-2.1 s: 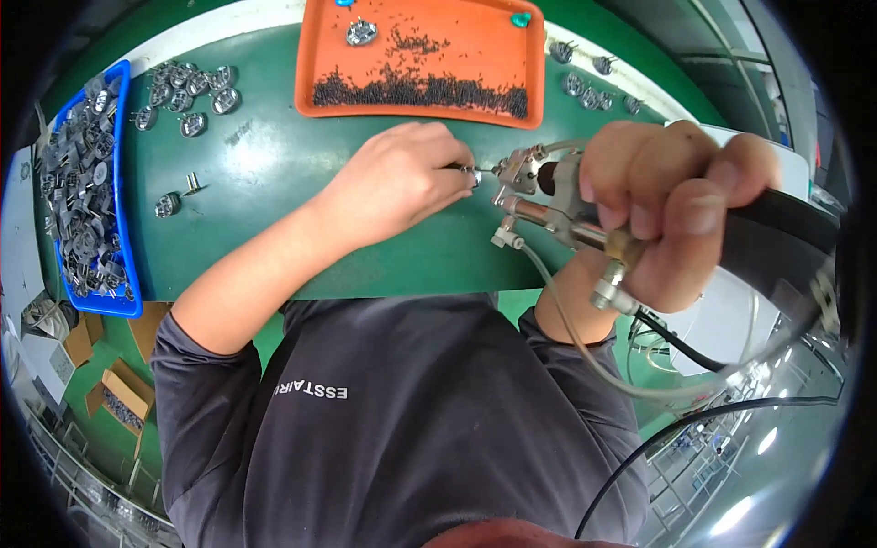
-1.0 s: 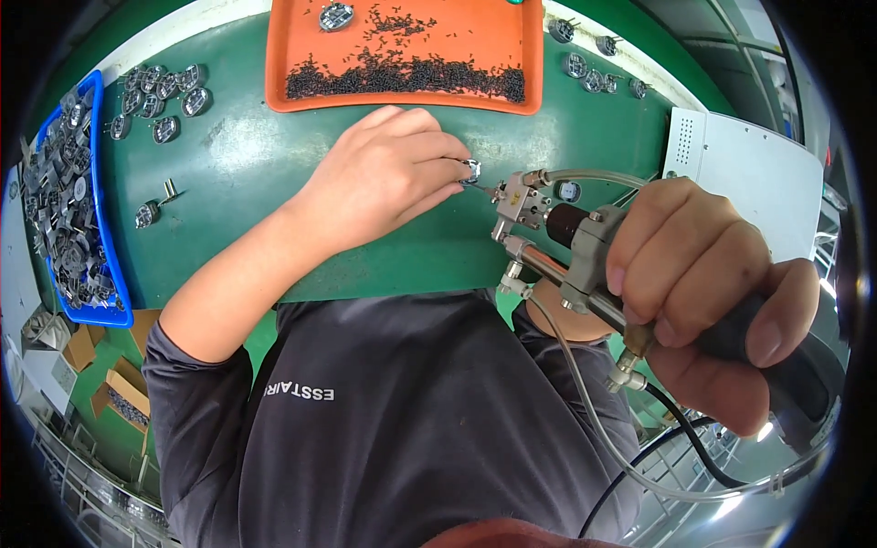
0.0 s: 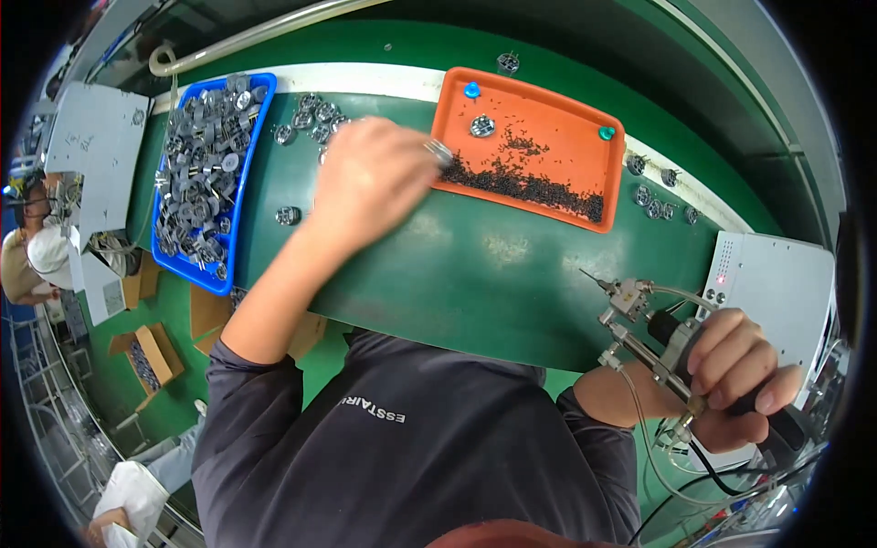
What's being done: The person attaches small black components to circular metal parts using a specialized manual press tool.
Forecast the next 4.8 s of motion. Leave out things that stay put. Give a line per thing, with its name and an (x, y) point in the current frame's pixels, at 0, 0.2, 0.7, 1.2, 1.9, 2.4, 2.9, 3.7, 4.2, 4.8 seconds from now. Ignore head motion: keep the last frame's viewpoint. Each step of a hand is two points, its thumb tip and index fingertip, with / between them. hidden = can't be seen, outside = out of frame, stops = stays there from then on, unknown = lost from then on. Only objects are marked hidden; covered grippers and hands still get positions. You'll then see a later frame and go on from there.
pneumatic screwdriver press tool: (689, 349) (678, 341) (680, 334) (670, 326) (632, 308) (625, 300) (677, 328) (668, 329) (671, 319) (665, 326)
round metal part: (438, 153) (375, 114) (371, 114) stops
round metal part: (508, 63) (508, 63) (526, 154) (535, 264) stops
left hand: (432, 179)/(428, 176) (374, 132)/(368, 123) (521, 60)/(527, 56) (527, 270)/(532, 261) (527, 278)/(532, 265) stops
right hand: (749, 451)/(762, 400) (729, 447)/(751, 391) (758, 436)/(769, 380) (744, 439)/(757, 375) (713, 428)/(716, 354) (713, 388)/(708, 331) (767, 429)/(774, 368) (720, 495)/(761, 373) (729, 497)/(776, 346) (750, 438)/(757, 366)

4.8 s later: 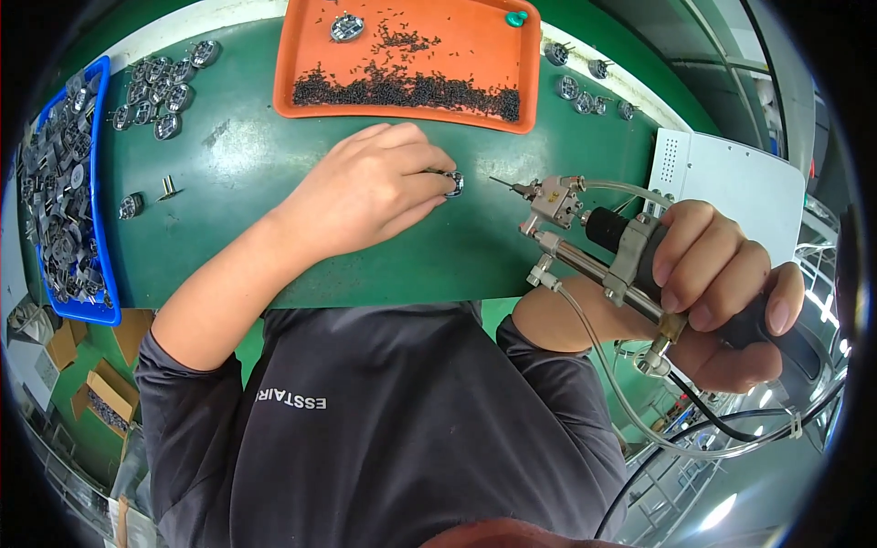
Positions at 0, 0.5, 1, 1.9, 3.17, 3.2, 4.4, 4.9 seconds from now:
pneumatic screwdriver press tool: (641, 256) (641, 260) (654, 246) (593, 250) (660, 294) (660, 293) (647, 271) (638, 263)
handful of round metal parts: (149, 88) (149, 88) (149, 88) (149, 88) (149, 91) (152, 86) (131, 28) (50, 278)
left hand: (430, 200)/(441, 184) (468, 192)/(466, 182) (421, 183)/(435, 164) (432, 195)/(438, 175) (190, 94)/(154, 54) (197, 87)/(157, 48) (156, 21)/(138, 16) (51, 269)/(42, 264)
right hand: (758, 400)/(775, 324) (748, 388)/(758, 317) (774, 397)/(797, 305) (702, 475)/(739, 376) (745, 400)/(766, 332) (744, 398)/(764, 331) (733, 348)/(748, 284) (732, 369)/(742, 290)

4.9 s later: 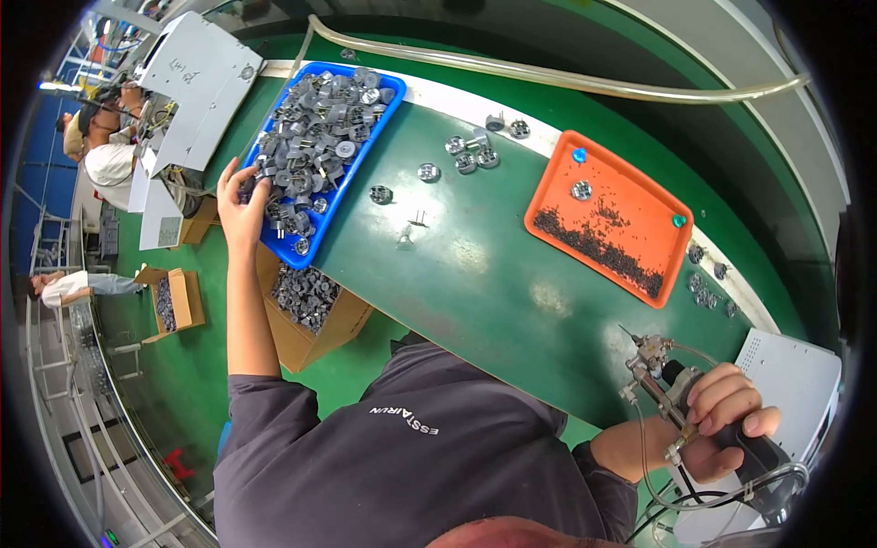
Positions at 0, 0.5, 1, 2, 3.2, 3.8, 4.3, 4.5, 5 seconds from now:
pneumatic screwdriver press tool: (688, 393) (687, 391) (696, 393) (693, 397) (698, 401) (679, 377) (674, 371) (673, 368) (674, 375)
handful of round metal parts: (469, 152) (484, 152) (545, 120) (259, 158) hidden hidden hidden hidden hidden
round metal part: hidden hidden (427, 53) hidden (546, 138) (603, 326) stops
left hand: (258, 179)/(250, 168) (490, 187)/(481, 113) (543, 133)/(535, 109) (267, 148)/(255, 142) (537, 154)/(540, 144) (591, 334)/(597, 325) unknown
right hand: (726, 472)/(746, 424) (719, 475)/(745, 422) (704, 465)/(743, 428) (731, 470)/(752, 422) (730, 514)/(769, 448) (721, 476)/(741, 420) (717, 472)/(736, 413) (720, 467)/(735, 407) (724, 460)/(737, 413)

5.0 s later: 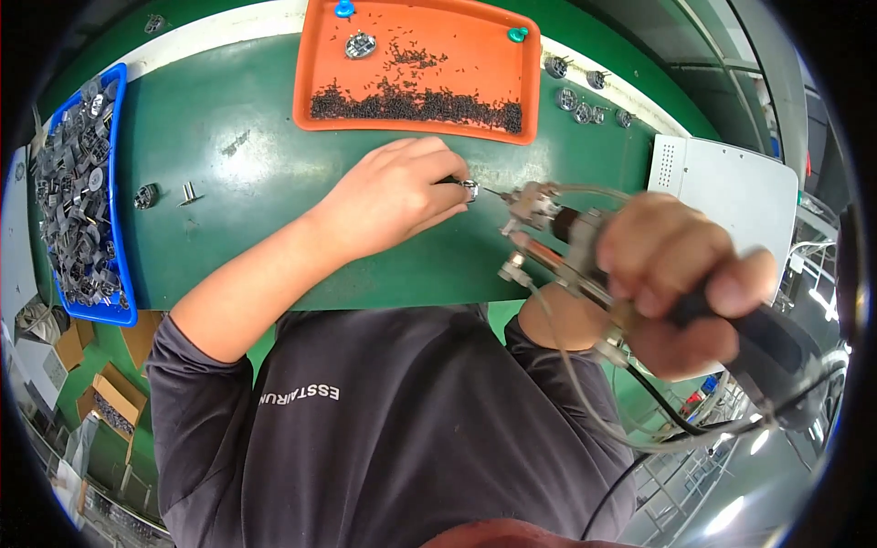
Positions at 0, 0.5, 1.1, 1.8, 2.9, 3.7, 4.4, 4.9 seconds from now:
pneumatic screwdriver press tool: (599, 249) (620, 256) (581, 249) (662, 298) (641, 270) (630, 265) (589, 239) (574, 243)
round metal part: (467, 190) (471, 186) (466, 187) (401, 168) hidden hidden hidden hidden
round metal part: (155, 23) (155, 23) (155, 23) (155, 23) hidden (444, 193) (457, 190) (455, 192)
left hand: (454, 206)/(456, 192) (451, 200)/(459, 186) (449, 203)/(458, 187) (367, 191)/(364, 183) outside (434, 209)/(437, 197) (442, 211)/(446, 194) (443, 211)/(442, 198)
right hand: (724, 371)/(728, 297) (746, 388)/(758, 312) (709, 406)/(722, 314) (746, 388)/(757, 346) (719, 350)/(738, 292) (731, 394)/(766, 314) (709, 382)/(729, 301) (685, 363)/(694, 277)

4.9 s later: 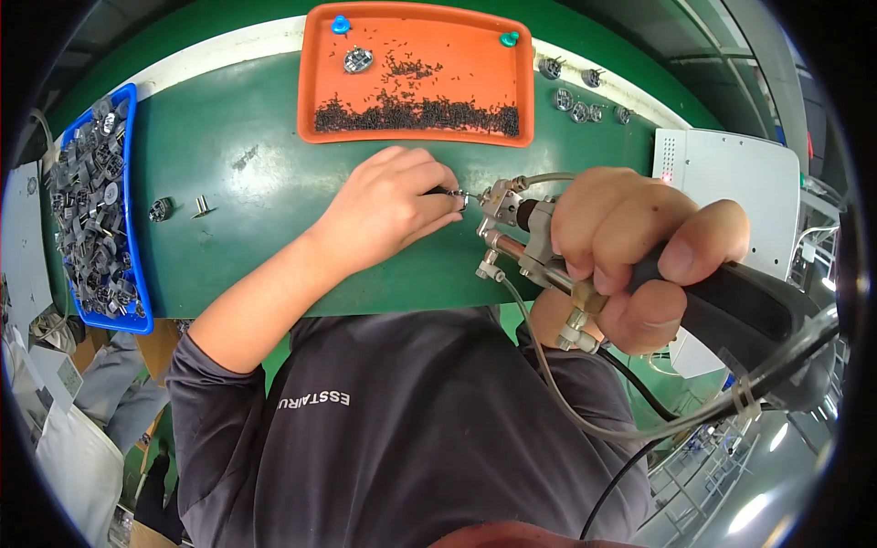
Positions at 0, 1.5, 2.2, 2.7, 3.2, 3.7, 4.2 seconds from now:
pneumatic screwdriver press tool: (562, 238) (597, 282) (579, 247) (561, 237) (665, 307) (696, 301) (688, 326)
round metal part: (458, 199) (461, 196) (463, 195) (458, 187) (241, 102) hidden hidden
cluster of round metal parts: (577, 107) (577, 107) (577, 107) (577, 107) (577, 107) (577, 107) (565, 89)
left hand: (449, 218)/(447, 205) (448, 225)/(450, 209) (441, 214)/(450, 196) (442, 207)/(450, 194) (237, 144)/(230, 134) (156, 83)/(140, 50) (572, 118)/(583, 59)
right hand: (682, 353)/(688, 265) (696, 462)/(735, 389) (719, 392)/(734, 303) (705, 379)/(706, 292) (734, 402)/(778, 346) (722, 417)/(769, 365) (702, 419)/(740, 378)

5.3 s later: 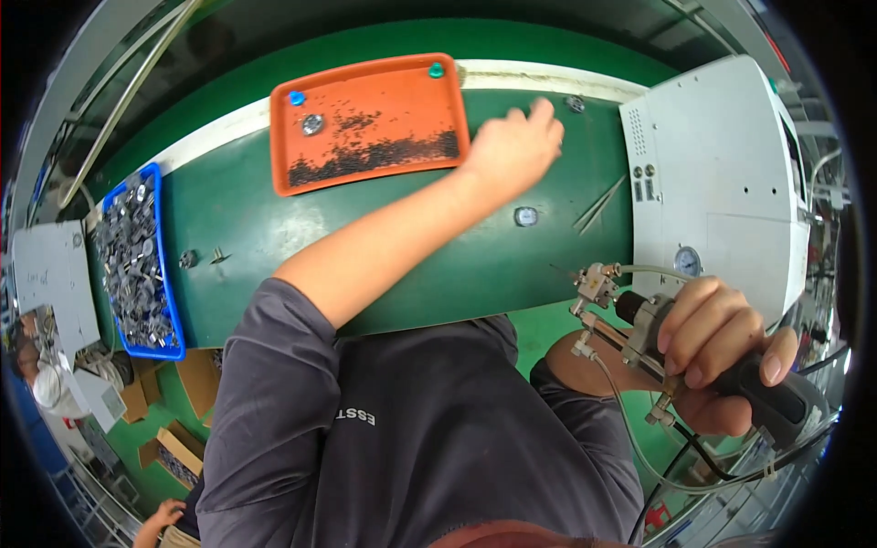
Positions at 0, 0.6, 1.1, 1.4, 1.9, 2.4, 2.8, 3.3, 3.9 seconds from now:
pneumatic screwdriver press tool: (656, 326) (535, 272) (432, 214) (424, 190) (445, 201) (463, 201) (466, 205) (468, 201) (454, 198)
round metal part: hidden hidden (401, 235) (402, 234) (404, 239) (405, 244) (421, 241) (440, 237) (442, 238)
left hand: (546, 153)/(537, 131) (371, 243)/(368, 212) (393, 255)/(393, 220) (392, 253)/(401, 212) (384, 256)/(410, 210) (381, 256)/(405, 223) (399, 275)/(401, 251) (412, 263)/(431, 238) (415, 262)/(428, 243)
right hand: (726, 448)/(770, 372) (705, 443)/(741, 298) (681, 430)/(550, 32) (698, 363)/outside (678, 405)/(551, 26) (760, 353)/outside (674, 444)/(511, 108) (677, 434)/(570, 67) (690, 400)/(529, 34)

